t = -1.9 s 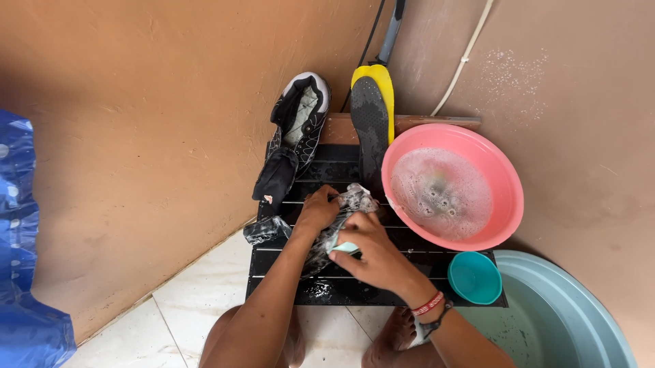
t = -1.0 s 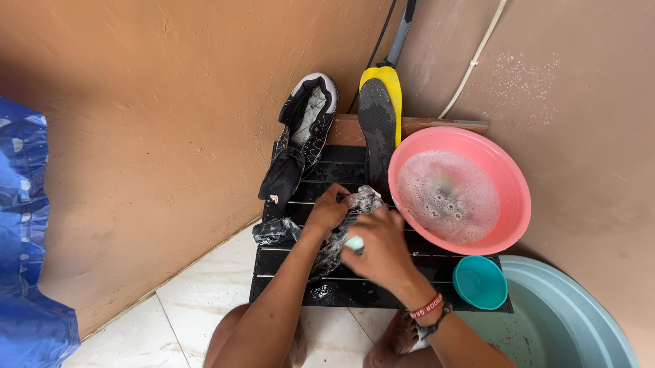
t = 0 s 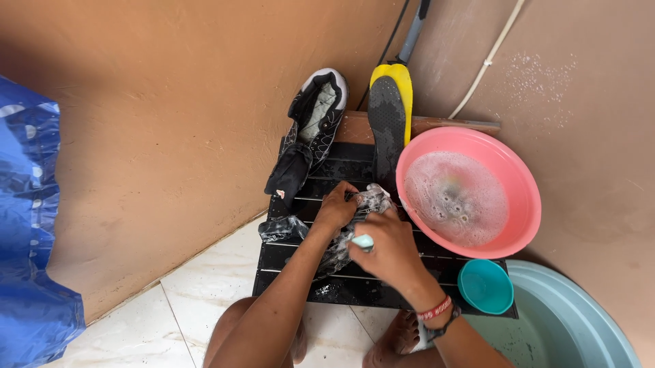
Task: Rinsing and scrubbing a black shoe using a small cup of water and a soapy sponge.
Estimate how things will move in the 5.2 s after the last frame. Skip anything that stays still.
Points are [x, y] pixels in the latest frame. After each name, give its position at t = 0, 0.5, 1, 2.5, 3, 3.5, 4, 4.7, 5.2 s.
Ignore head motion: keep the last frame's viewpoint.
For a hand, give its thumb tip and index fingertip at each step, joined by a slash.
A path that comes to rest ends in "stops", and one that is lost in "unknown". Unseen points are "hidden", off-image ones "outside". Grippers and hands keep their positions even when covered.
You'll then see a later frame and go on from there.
soapy black shoe: [342, 235] [360, 228] [347, 234] [343, 239] [355, 230] [340, 238] [354, 236] [346, 235] [347, 234]
mint green scrub brush: [361, 241] [331, 292] [348, 258] [353, 251] [315, 306] [359, 250] [384, 224] [373, 240] [372, 243]
left hand: [358, 197]/[357, 196] [362, 198]/[358, 197] [354, 195]/[352, 194] [352, 197]/[349, 196] [358, 199]/[352, 199] [357, 198]/[355, 195] [357, 229]/[351, 203] [345, 266]/[351, 236] [346, 268]/[350, 238]
right hand: [347, 246]/[363, 247] [318, 300]/[325, 297] [336, 265]/[347, 264] [346, 257]/[354, 256] [301, 310]/[312, 302] [349, 261]/[363, 258] [372, 231]/[385, 231] [360, 253]/[362, 249] [365, 258]/[367, 251]

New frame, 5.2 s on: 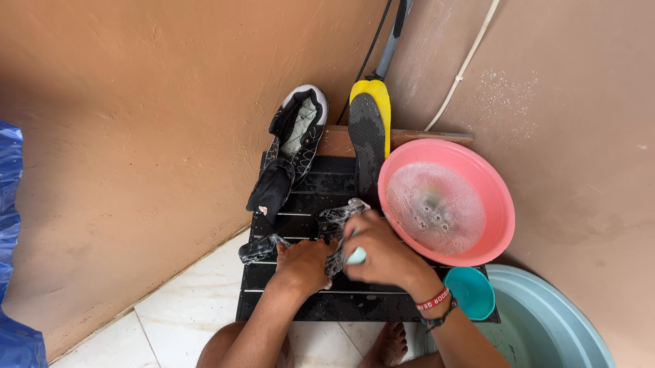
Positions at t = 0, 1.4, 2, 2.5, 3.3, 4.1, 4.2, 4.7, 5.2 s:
soapy black shoe: [330, 247] [336, 242] [316, 256] [302, 260] [292, 258] stops
mint green scrub brush: [355, 256] [368, 229] [380, 233] [365, 245] [352, 274] [359, 267] [354, 275] [367, 260] [380, 258]
left hand: [330, 283]/[333, 251] [336, 280]/[337, 235] [303, 274]/[327, 232] [315, 266]/[337, 228] [303, 272]/[332, 232] [301, 272]/[331, 233] [300, 272]/[331, 233] [322, 291]/[330, 236] [336, 286]/[354, 230]
right hand: [348, 271]/[350, 263] [360, 238]/[365, 237] [370, 236]/[373, 235] [351, 256]/[362, 251] [337, 287]/[347, 283] [347, 279]/[356, 277] [338, 285]/[348, 286] [354, 258]/[366, 271] [375, 246]/[378, 259]

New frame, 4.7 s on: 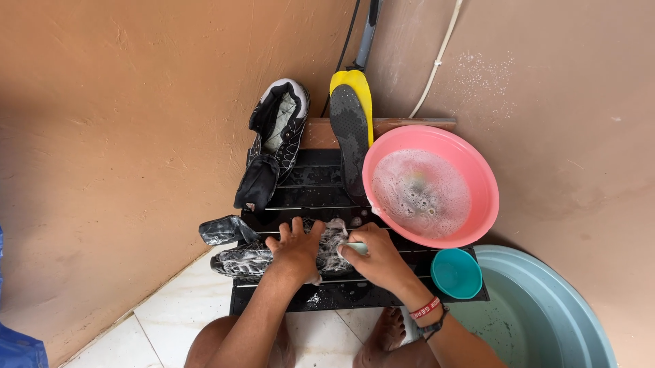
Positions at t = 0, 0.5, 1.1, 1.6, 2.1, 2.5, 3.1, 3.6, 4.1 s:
soapy black shoe: [283, 255] [284, 256] [345, 213] [357, 227] [359, 236] [354, 228] [356, 231] [353, 232] [349, 228]
mint green scrub brush: [354, 248] [366, 246] [407, 216] [418, 212] [413, 213] [387, 239] [406, 208] [397, 222] [364, 257]
left hand: [314, 282]/[320, 227] [327, 276]/[342, 221] [354, 247]/[337, 173] [373, 264]/[361, 197] [370, 271]/[369, 208] [366, 249]/[362, 198] [364, 264]/[361, 203] [357, 267]/[361, 205] [361, 252]/[371, 210]
right hand: [342, 247]/[354, 259] [360, 234]/[364, 247] [421, 199]/[415, 206] [409, 220]/[423, 206] [390, 222]/[413, 215] [360, 255]/[387, 239] [387, 210]/[411, 200] [392, 220]/[399, 217] [335, 277]/[362, 259]

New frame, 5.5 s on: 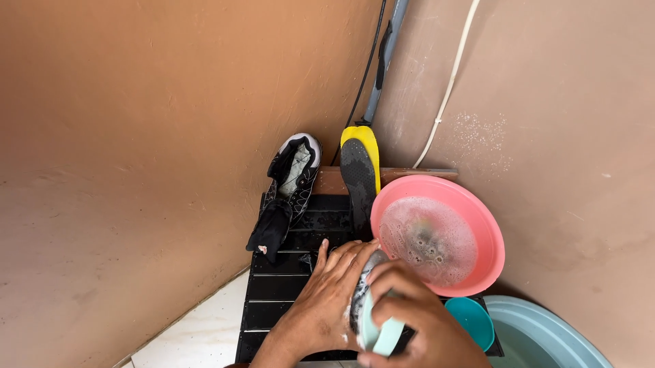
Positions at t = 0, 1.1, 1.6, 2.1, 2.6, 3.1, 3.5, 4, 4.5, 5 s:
soapy black shoe: [360, 294] [371, 303] [382, 298] [374, 303] [390, 294] [392, 297] [390, 300] [372, 291] [340, 287] [333, 294]
mint green scrub brush: [377, 317] [400, 297] [411, 250] [395, 288] [420, 249] [418, 241] [411, 250] [402, 243] [377, 260] [373, 274]
left hand: [373, 344]/[378, 245] [376, 348]/[373, 253] [380, 342]/[375, 254] [383, 345]/[372, 251] [387, 334]/[379, 256] [388, 343]/[379, 259] [395, 334]/[386, 258] [371, 306]/[371, 286] [353, 286]/[362, 280] [348, 294]/[367, 269]
right hand: [350, 355]/[379, 334] [390, 328]/[412, 305] [393, 252]/[410, 253] [378, 313]/[401, 295] [414, 238]/[420, 243] [400, 234]/[421, 239] [404, 245]/[420, 251] [395, 240]/[412, 243] [356, 276]/[385, 263] [353, 284]/[376, 274]

